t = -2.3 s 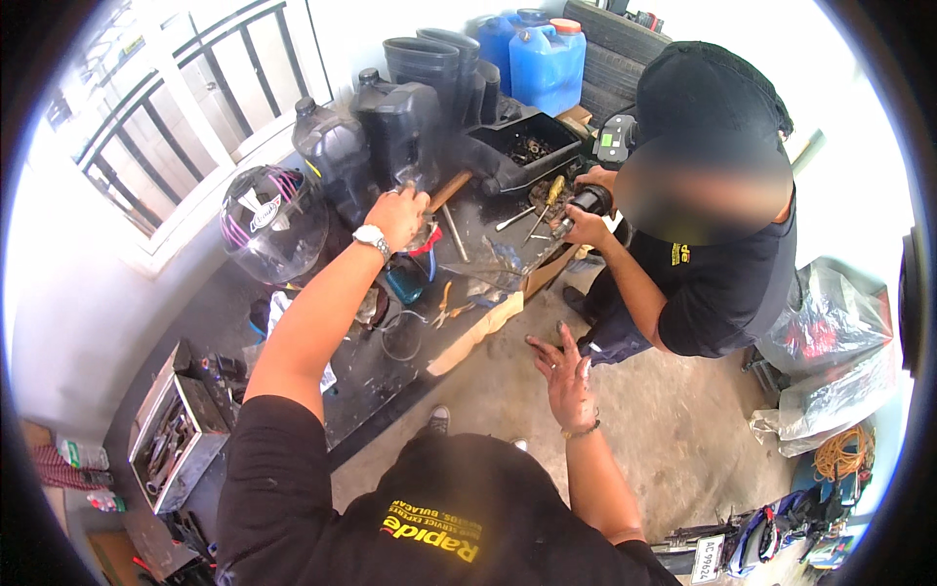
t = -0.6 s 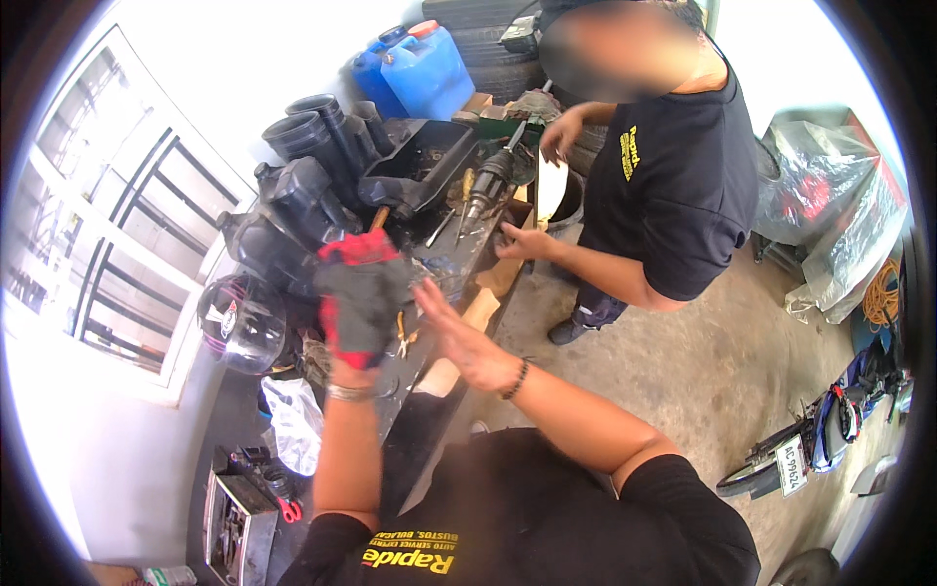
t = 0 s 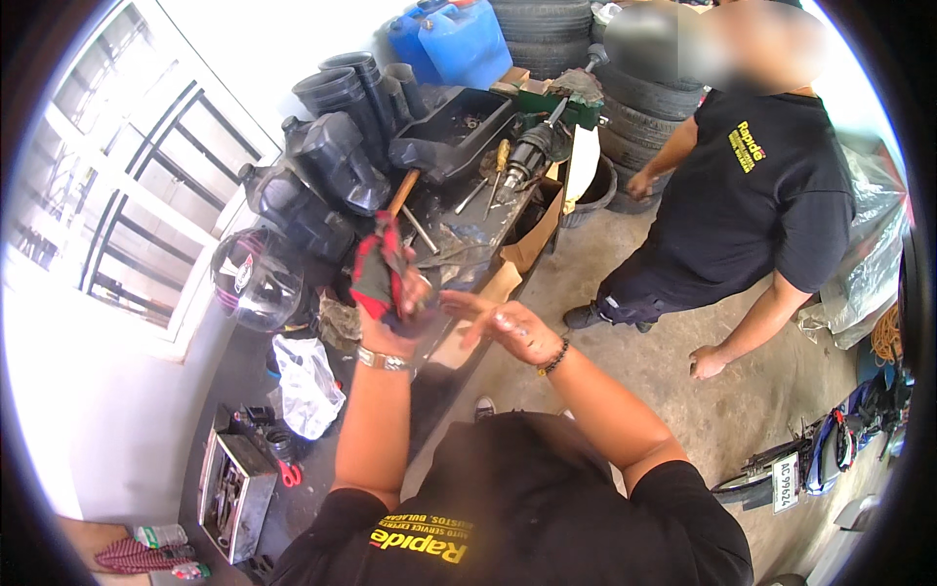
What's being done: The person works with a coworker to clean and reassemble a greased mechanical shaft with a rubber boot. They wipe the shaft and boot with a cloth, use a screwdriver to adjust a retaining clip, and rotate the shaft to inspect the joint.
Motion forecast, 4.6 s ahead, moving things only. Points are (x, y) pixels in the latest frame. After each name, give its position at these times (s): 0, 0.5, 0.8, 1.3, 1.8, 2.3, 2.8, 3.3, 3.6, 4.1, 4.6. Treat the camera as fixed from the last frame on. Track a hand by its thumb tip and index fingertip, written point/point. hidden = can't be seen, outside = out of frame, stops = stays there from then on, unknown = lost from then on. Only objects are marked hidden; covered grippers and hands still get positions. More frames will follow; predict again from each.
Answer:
red and grey rag: (381, 278) (421, 292) (422, 309) (392, 344) (385, 353) (431, 449) (511, 412) (445, 307) (402, 280) stops
stained beige and brown rag: (337, 322) (337, 322) (337, 322) (337, 322) (337, 322) (337, 322) (337, 322) (337, 322) (337, 293) (371, 341) (473, 409)
left hand: (367, 259)/(401, 246) (413, 289)/(428, 249) (391, 318)/(408, 281) (386, 331)/(391, 311) (351, 386)/(370, 357) (340, 448)/(381, 396) (428, 459)/(437, 403) (367, 320)/(364, 301) (328, 307)/(327, 303) (346, 296)/(343, 281) (465, 379)/(499, 382)
right hand: (495, 326)/(453, 328) (495, 248)/(475, 255) (450, 267)/(456, 254) (395, 357)/(372, 307) (386, 398)/(399, 348) (418, 475)/(432, 448) (507, 407)/(510, 390) (433, 306)/(451, 292) (425, 306)/(439, 285) (354, 346)/(376, 299) (459, 348)/(450, 338)

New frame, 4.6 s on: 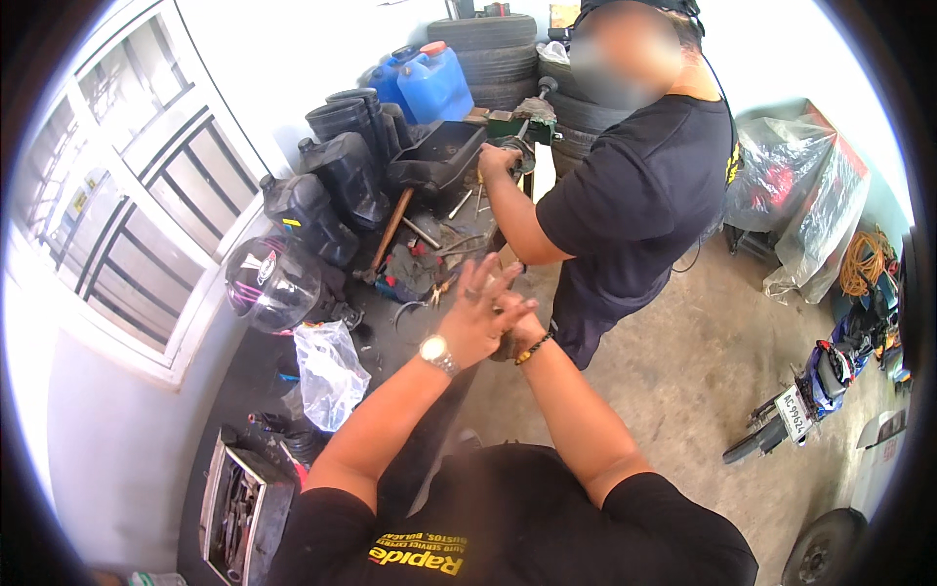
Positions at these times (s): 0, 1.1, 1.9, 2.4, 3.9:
stained beige and brown rag: (505, 334) (585, 396) (645, 467) (617, 485) (684, 446)
left hand: (493, 313)/(527, 290) (582, 412)/(591, 391) (641, 472)/(674, 450) (642, 490)/(653, 469) (587, 443)/(632, 403)
right hand: (485, 287)/(473, 288) (573, 424)/(572, 409) (615, 484)/(616, 471) (582, 475)/(585, 459) (682, 462)/(667, 432)

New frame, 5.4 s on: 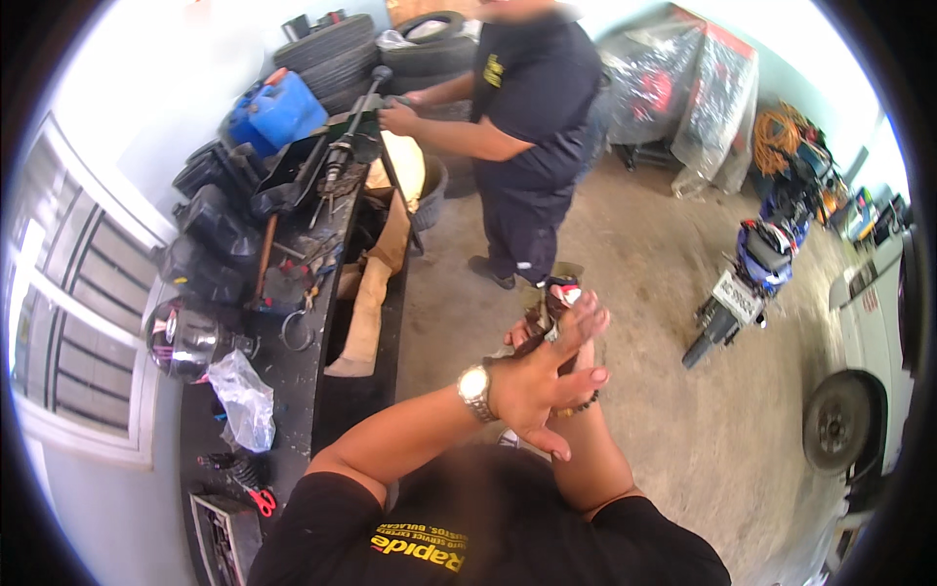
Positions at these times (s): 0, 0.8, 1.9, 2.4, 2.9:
stained beige and brown rag: (552, 309) (653, 259) (523, 309) (524, 288) (514, 284)
left hand: (556, 461)/(602, 383) (379, 359)/(427, 273) (516, 401)/(558, 375) (477, 360)/(418, 268) (533, 421)/(550, 354)
right hand: (575, 293)/(534, 301) (714, 228)/(663, 204) (560, 265)/(530, 280) (575, 262)/(520, 249) (504, 321)/(500, 288)

